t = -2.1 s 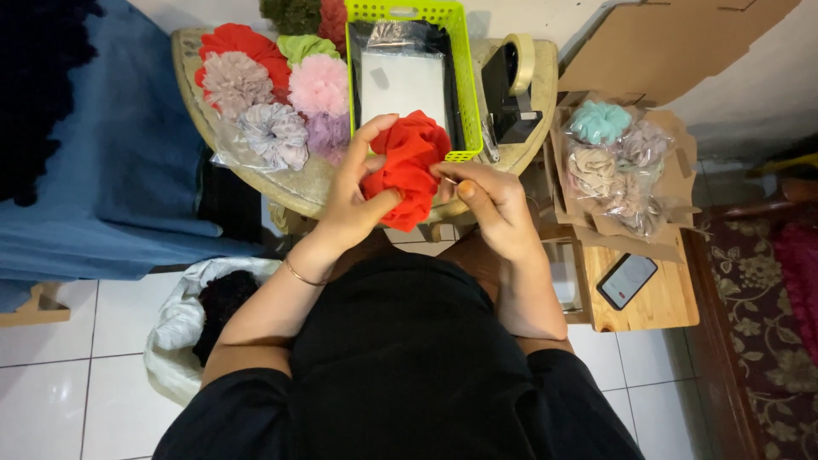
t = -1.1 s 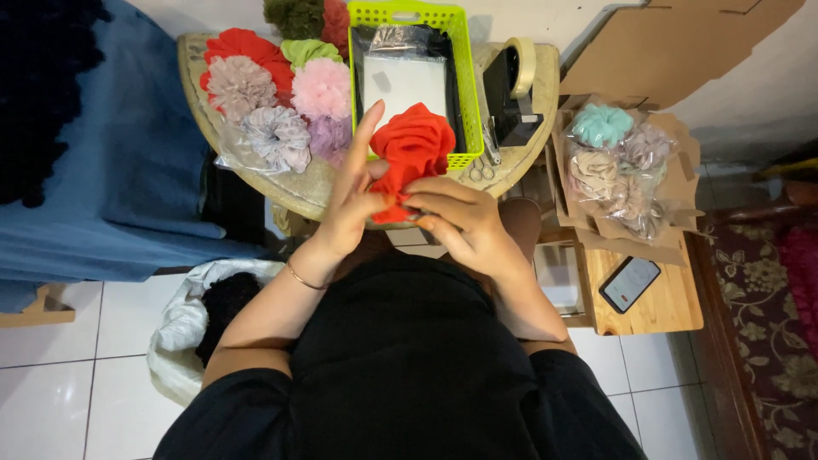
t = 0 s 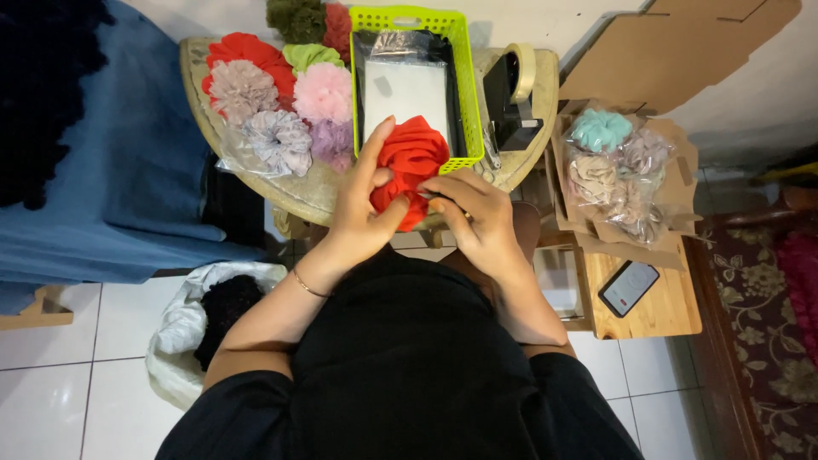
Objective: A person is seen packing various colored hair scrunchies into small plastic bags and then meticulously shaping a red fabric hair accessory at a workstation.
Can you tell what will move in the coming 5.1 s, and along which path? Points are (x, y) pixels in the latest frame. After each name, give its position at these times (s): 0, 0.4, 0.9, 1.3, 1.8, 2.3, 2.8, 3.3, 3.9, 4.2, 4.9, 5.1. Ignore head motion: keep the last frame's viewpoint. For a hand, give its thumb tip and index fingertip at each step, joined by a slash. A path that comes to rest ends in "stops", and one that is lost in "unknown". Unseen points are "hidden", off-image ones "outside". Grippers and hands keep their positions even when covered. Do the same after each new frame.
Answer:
small black thread snips: (437, 197) (445, 195) (436, 206) (437, 196) (431, 208) (448, 193) (430, 211) (454, 198) (454, 196) (446, 195) (455, 202) (441, 204)
left hand: (406, 196)/(391, 116) (402, 200)/(388, 121) (396, 178)/(381, 121) (401, 195)/(378, 126) (397, 187)/(388, 131) (400, 198)/(393, 134) (401, 186)/(395, 134) (401, 192)/(400, 145) (399, 203)/(409, 200) (405, 204)/(409, 200) (405, 199)/(395, 211) (407, 197)/(390, 173)

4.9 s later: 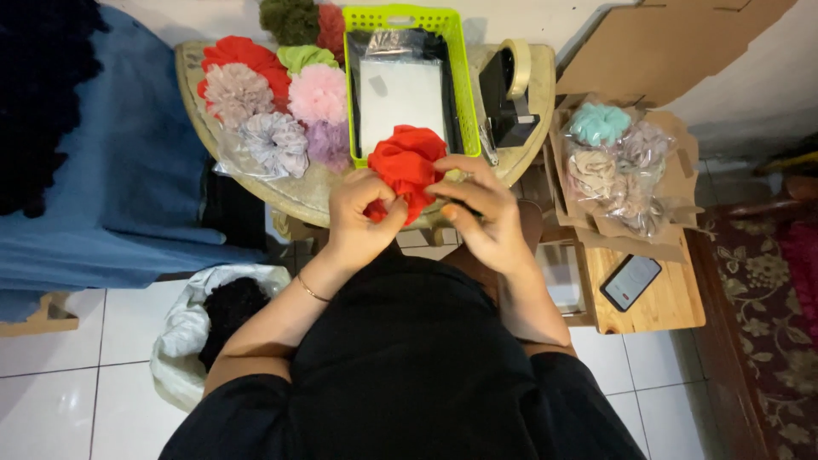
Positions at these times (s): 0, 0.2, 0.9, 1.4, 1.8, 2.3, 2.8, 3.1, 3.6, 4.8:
small black thread snips: (451, 203) (438, 206) (441, 192) (445, 198) (433, 215) (457, 198) (449, 197) (439, 208) (460, 214) (433, 241)
left hand: (402, 201)/(392, 214) (404, 199)/(386, 176) (404, 211)/(409, 203) (402, 212)/(406, 213) (403, 213)/(404, 177) (405, 211)/(408, 193) (402, 212)/(409, 197) (411, 212)/(395, 173) (408, 212)/(396, 180) (398, 207)/(386, 227)
right hand: (442, 207)/(428, 187) (430, 210)/(420, 193) (438, 193)/(430, 178) (436, 201)/(429, 167) (427, 216)/(412, 187) (455, 198)/(439, 190) (451, 199)/(433, 182) (436, 212)/(425, 193) (457, 222)/(444, 201) (427, 238)/(410, 235)

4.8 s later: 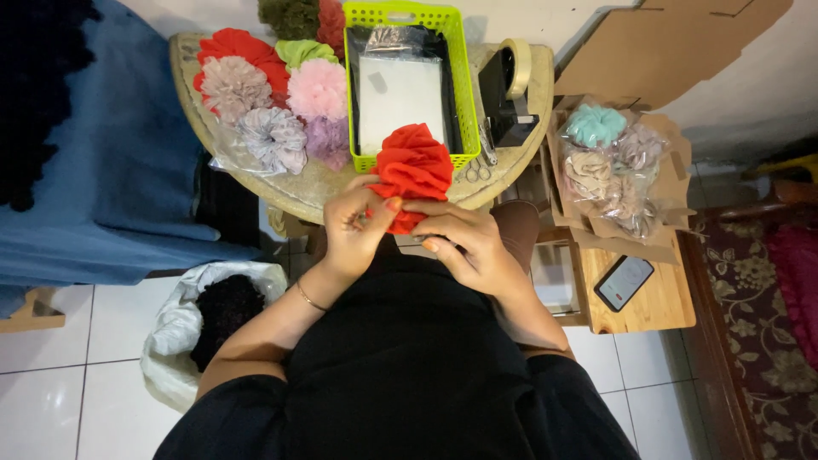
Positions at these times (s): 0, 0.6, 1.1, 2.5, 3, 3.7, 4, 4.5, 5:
small black thread snips: (433, 238) (445, 204) (462, 215) (444, 235) (449, 205) (461, 213) (444, 223) (438, 208) (461, 212)
left hand: (398, 203)/(385, 223) (402, 207)/(388, 214) (407, 205)/(382, 155) (400, 204)/(384, 159) (408, 203)/(395, 166) (402, 203)/(402, 188) (403, 202)/(397, 201) (408, 204)/(400, 205) (404, 209)/(376, 150)
right hand: (428, 235)/(410, 232) (443, 202)/(432, 194) (452, 218)/(442, 200) (433, 237)/(411, 223) (438, 208)/(433, 192) (450, 215)/(444, 195) (433, 224)/(426, 204) (433, 208)/(429, 194) (454, 211)/(441, 195)

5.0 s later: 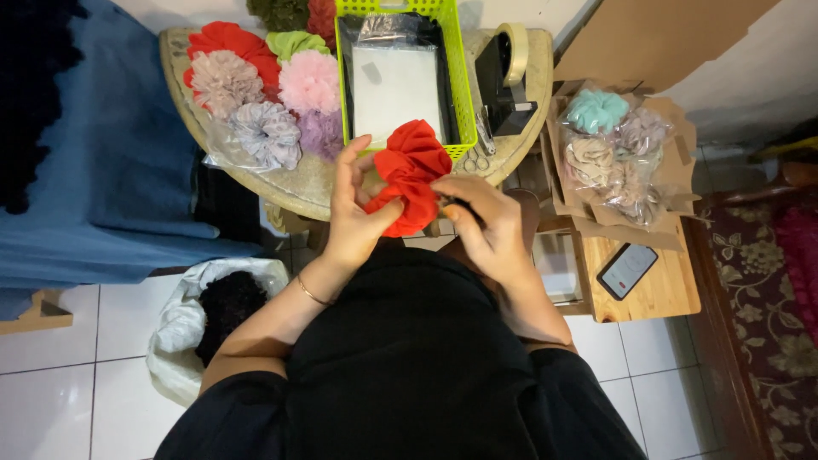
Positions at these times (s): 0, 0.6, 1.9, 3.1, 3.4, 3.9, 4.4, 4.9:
small black thread snips: (455, 203) (437, 224) (446, 199) (444, 197) (464, 195) (430, 230) (440, 202) (443, 210)
left hand: (399, 202)/(369, 142) (396, 192)/(374, 139) (399, 198)/(398, 192) (396, 202)/(410, 196) (400, 193)/(393, 190) (396, 191)/(378, 167) (398, 194)/(396, 175) (397, 193)/(398, 168)
right hand: (448, 203)/(435, 187) (429, 224)/(418, 207) (437, 201)/(430, 187) (438, 198)/(431, 186) (457, 198)/(447, 177) (423, 231)/(410, 212) (435, 207)/(426, 189) (435, 214)/(426, 195)

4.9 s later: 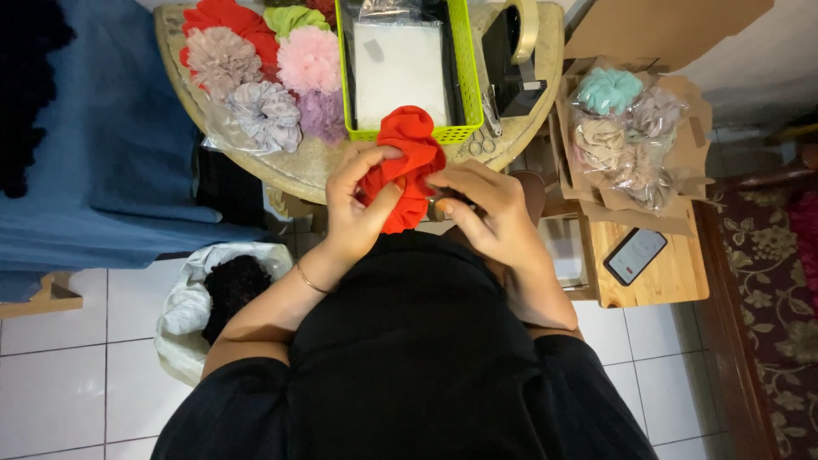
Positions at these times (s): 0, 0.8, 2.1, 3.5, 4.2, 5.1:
red fabric scrunchie: (403, 167) (390, 150) (394, 155) (401, 145) (403, 157) (406, 171)
small black thread snips: (446, 195) (440, 239) (466, 181) (438, 175) (448, 186) (443, 186)
left hand: (399, 177)/(400, 152) (383, 166)/(384, 141) (391, 160)/(389, 142) (404, 175)/(400, 157) (398, 186)/(409, 169) (406, 191)/(405, 183)
right hand: (437, 200)/(429, 179) (440, 248)/(417, 229) (467, 189)/(452, 154) (440, 177)/(429, 163) (440, 190)/(426, 171) (440, 191)/(425, 168)

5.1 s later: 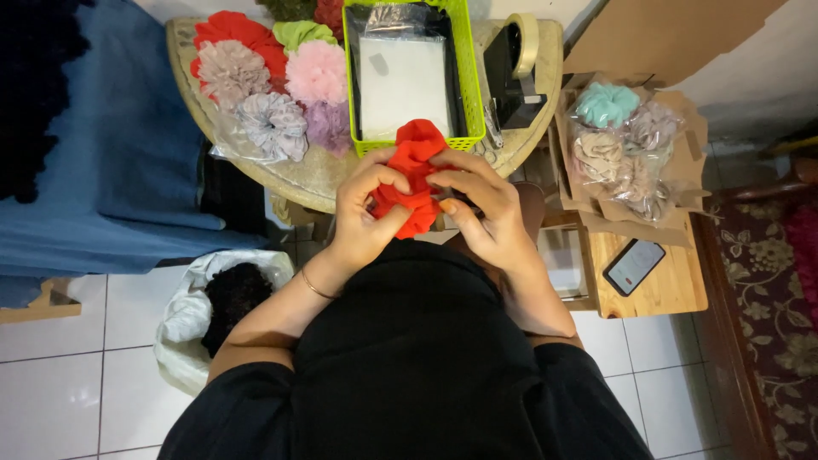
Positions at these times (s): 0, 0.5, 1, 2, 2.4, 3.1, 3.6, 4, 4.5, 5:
red fabric scrunchie: (410, 179) (410, 180) (411, 181) (410, 187) (420, 194) (415, 164) (417, 169) (412, 175) (416, 176) (422, 169)
small black thread snips: (447, 194) (447, 205) (454, 209) (445, 207) (438, 212) (448, 202) (455, 191) (449, 203) (458, 191) (465, 180)
left hand: (410, 199)/(409, 191) (407, 199)/(396, 172) (414, 188)/(404, 160) (393, 186)/(389, 169) (379, 180)/(397, 157) (406, 198)/(393, 158) (407, 201)/(393, 164) (395, 199)/(391, 175) (399, 201)/(396, 200) (423, 188)/(413, 180)
right hand: (445, 199)/(430, 176) (444, 207)/(429, 185) (450, 214)/(434, 194) (437, 212)/(422, 186) (427, 220)/(417, 193) (444, 204)/(433, 183) (455, 191)/(442, 184) (442, 202)/(433, 184) (461, 195)/(439, 178) (475, 180)/(448, 166)

